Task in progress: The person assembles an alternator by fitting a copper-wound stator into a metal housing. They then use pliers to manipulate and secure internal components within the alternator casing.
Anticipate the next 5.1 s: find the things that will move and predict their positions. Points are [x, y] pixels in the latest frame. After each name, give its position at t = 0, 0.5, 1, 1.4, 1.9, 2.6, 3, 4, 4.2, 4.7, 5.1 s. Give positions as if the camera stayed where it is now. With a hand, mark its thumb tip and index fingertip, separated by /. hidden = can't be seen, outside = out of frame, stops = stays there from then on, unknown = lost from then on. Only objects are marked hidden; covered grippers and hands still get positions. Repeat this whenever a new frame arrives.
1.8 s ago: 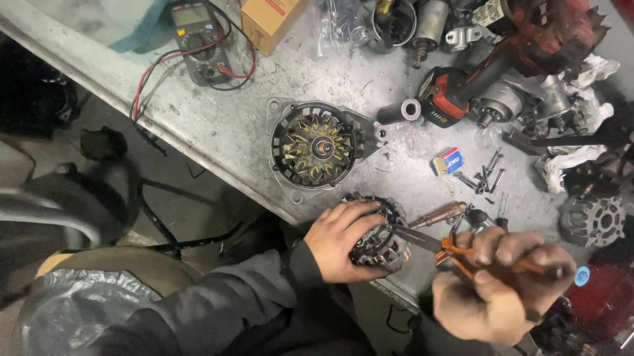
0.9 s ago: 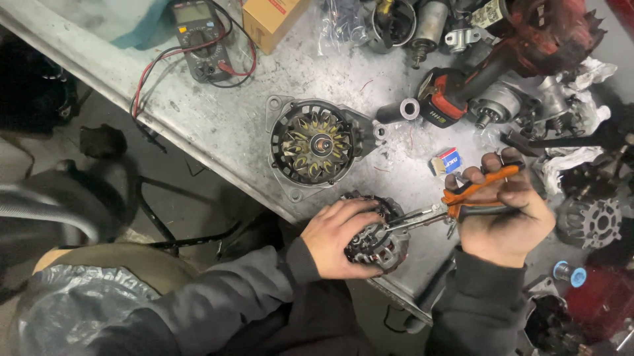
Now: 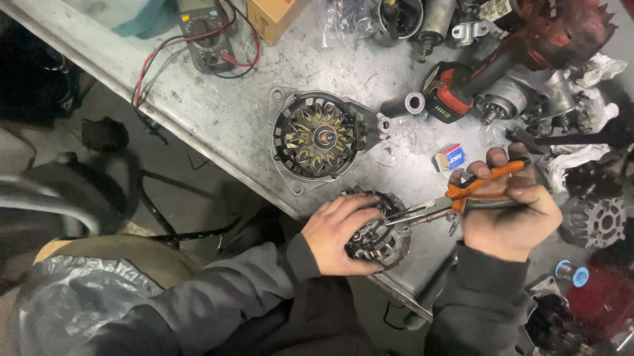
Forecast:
orange-handled long-nose pliers: [458, 200] [458, 205] [452, 195] [458, 223] [445, 255] [482, 267] [471, 271] [460, 263] [455, 262] [455, 260] [465, 223]
alternator rear housing with stator and black rectifier: [376, 231] [376, 231] [377, 230] [377, 229] [375, 230] [381, 229] [382, 223] [386, 222] stops
left hand: [376, 267]/[381, 215] [376, 267]/[379, 215] [374, 269]/[379, 218] [378, 264]/[380, 213] [381, 265]/[381, 210] [378, 256]/[383, 208] [381, 248]/[390, 213] [390, 250]/[394, 209] [390, 250]/[394, 210] [389, 251]/[394, 212] [389, 251]/[385, 215]
right hand: [517, 190]/[518, 150] [517, 195]/[525, 170] [506, 176]/[510, 151] [511, 231]/[534, 200] [485, 285]/[536, 281] [552, 304]/[601, 278] [527, 305]/[580, 277] [500, 304]/[593, 279] [497, 301]/[580, 277] [494, 291]/[556, 281] [530, 229]/[561, 198]

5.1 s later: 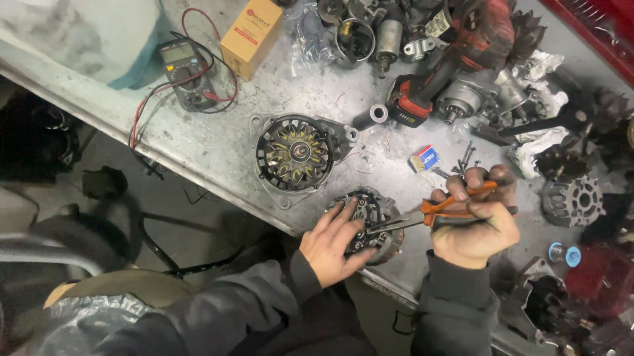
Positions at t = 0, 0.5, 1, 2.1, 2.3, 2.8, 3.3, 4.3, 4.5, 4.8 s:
orange-handled long-nose pliers: [429, 214] [433, 221] [425, 259] [407, 257] [412, 256] [428, 248] [444, 262] [426, 253] [425, 253] [422, 246]
alternator rear housing with stator and black rectifier: [367, 225] [377, 223] [382, 226] [381, 222] [381, 224] [383, 223] stops
left hand: [371, 253]/[362, 220] [378, 240]/[368, 212] [383, 242]/[372, 211] [379, 237]/[370, 206] [380, 237]/[370, 206] [377, 243]/[370, 205] [371, 239]/[369, 207] [366, 226]/[367, 207] [366, 224]/[367, 206] [369, 252]/[370, 204]
right hand: [482, 208]/[502, 177] [473, 229]/[506, 197] [434, 286]/[484, 283] [413, 286]/[461, 305] [422, 283]/[473, 294] [445, 276]/[499, 282] [477, 292]/[540, 261] [449, 283]/[508, 262] [445, 281]/[501, 270] [451, 271]/[499, 264]

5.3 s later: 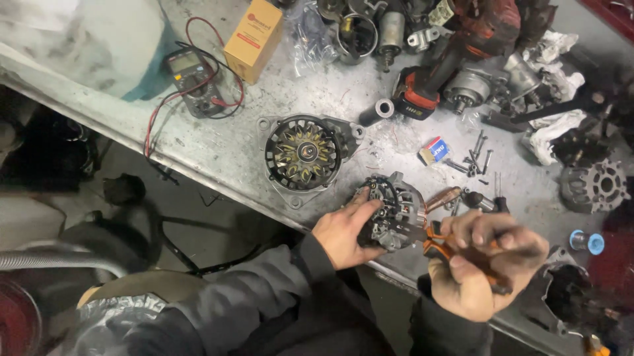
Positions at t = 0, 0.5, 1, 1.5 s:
orange-handled long-nose pliers: [433, 240] [397, 276] [434, 237] [431, 220]
right hand: [458, 260]/[499, 243] [385, 311]/[414, 321] [458, 266]/[512, 269] [462, 237]/[507, 211]

